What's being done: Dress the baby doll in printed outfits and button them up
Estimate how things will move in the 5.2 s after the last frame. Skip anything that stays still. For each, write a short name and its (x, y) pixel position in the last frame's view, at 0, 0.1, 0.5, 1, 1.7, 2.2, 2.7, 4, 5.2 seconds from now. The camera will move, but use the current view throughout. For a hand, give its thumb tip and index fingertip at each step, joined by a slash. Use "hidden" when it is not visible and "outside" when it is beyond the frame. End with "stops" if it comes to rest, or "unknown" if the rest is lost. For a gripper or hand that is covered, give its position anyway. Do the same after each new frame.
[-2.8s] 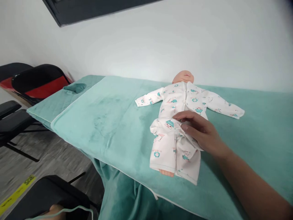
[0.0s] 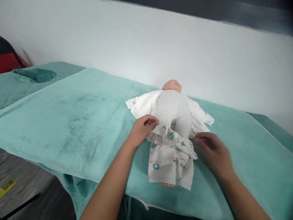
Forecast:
white printed baby pants: (171, 156) (171, 156) (171, 161) (171, 160) (173, 137) (172, 140) (172, 140) (174, 144) (172, 137)
left hand: (153, 121)/(154, 120) (158, 125)/(159, 126) (158, 143)/(160, 138) (161, 144)/(165, 140) (161, 100)/(159, 101) (160, 108)/(158, 111) (161, 113)/(158, 111) (163, 107)/(158, 106) (160, 98)/(162, 99)
right hand: (194, 142)/(193, 140) (192, 143)/(192, 142) (192, 154)/(191, 151) (193, 158)/(196, 159) (192, 106)/(195, 110) (189, 115)/(188, 118) (189, 116)/(190, 116) (189, 116)/(190, 111) (186, 101)/(185, 102)

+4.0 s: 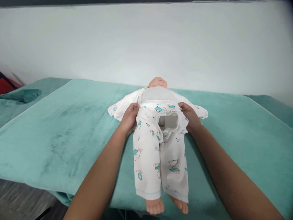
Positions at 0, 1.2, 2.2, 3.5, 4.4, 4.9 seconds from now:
white printed baby pants: (161, 148) (159, 140) (159, 134) (162, 150) (163, 147) (158, 142)
left hand: (144, 110)/(140, 109) (142, 100)/(144, 101) (140, 118)/(142, 118) (133, 217)/(137, 219) outside (139, 127)/(143, 121)
right hand: (176, 114)/(177, 109) (170, 98)/(170, 99) (173, 118)/(173, 117) outside outside (173, 129)/(169, 130)

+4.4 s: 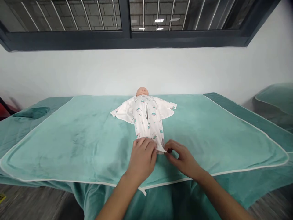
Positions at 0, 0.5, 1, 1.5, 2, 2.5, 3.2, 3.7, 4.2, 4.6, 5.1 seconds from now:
white printed baby pants: (148, 123) (149, 129) (148, 130) stops
white printed baby shirt: (144, 108) (144, 108) (144, 108) (144, 112) (144, 109) (144, 112) (147, 117) stops
left hand: (154, 152)/(158, 153) (134, 120)/(137, 116) (133, 122)/(134, 125) (119, 118)/(117, 115) (122, 117)/(119, 114) (124, 110)/(127, 110) (139, 93)/(141, 94) (140, 94)/(140, 96) (141, 93)/(143, 94) stops
right hand: (168, 155)/(167, 157) (156, 118)/(154, 119) (159, 120)/(158, 123) (168, 110)/(170, 111) (162, 93)/(160, 98) (148, 95)/(149, 99) (145, 97)/(145, 99) (143, 94)/(144, 97) (144, 93)/(144, 95) (143, 94)/(143, 95) (143, 95)/(143, 95)

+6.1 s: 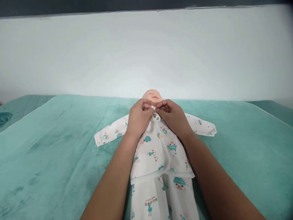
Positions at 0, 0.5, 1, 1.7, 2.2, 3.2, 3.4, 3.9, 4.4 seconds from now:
left hand: (151, 111)/(153, 104) (151, 109)/(156, 108) (151, 109)/(156, 109) (150, 119)/(154, 119) (157, 122)/(154, 126) (153, 119)/(151, 127) (155, 121)/(151, 130) (156, 121)/(153, 124) (159, 125)/(156, 123)
right hand: (157, 111)/(157, 108) (161, 111)/(156, 107) (156, 107)/(159, 115) (154, 112)/(165, 121) (159, 129)/(160, 127) (159, 120)/(160, 123) (159, 118)/(162, 125) (158, 121)/(158, 120) (157, 129)/(155, 117)

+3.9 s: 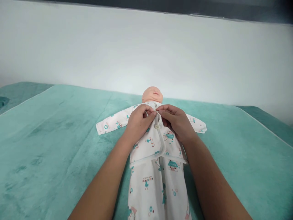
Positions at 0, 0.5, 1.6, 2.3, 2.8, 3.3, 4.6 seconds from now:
left hand: (156, 113)/(153, 116) (159, 116)/(156, 115) (154, 112)/(154, 116) (152, 116)/(155, 111) (151, 115)/(148, 105) (151, 114)/(145, 108) (155, 113)/(155, 115)
right hand: (158, 113)/(157, 112) (156, 120)/(155, 109) stops

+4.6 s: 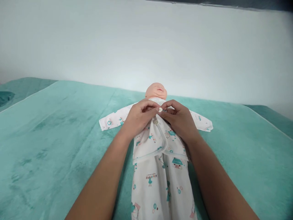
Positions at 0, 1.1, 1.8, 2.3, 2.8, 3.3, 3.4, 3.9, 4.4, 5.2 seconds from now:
left hand: (160, 109)/(160, 111) (160, 121)/(157, 123) (160, 130)/(160, 128) (158, 129)/(160, 129) (169, 127)/(169, 130) (168, 128)/(164, 129) (170, 128)/(166, 130) (168, 130)/(166, 131) (167, 128)/(165, 128) (169, 124)/(169, 122)
right hand: (159, 115)/(161, 111) (161, 117)/(165, 115) (170, 134)/(172, 140) (166, 128)/(168, 137) (169, 128)/(172, 132) (169, 130)/(171, 128) (167, 131)/(170, 129) (165, 133)/(171, 129) (166, 132)/(171, 129) (170, 127)/(172, 130)

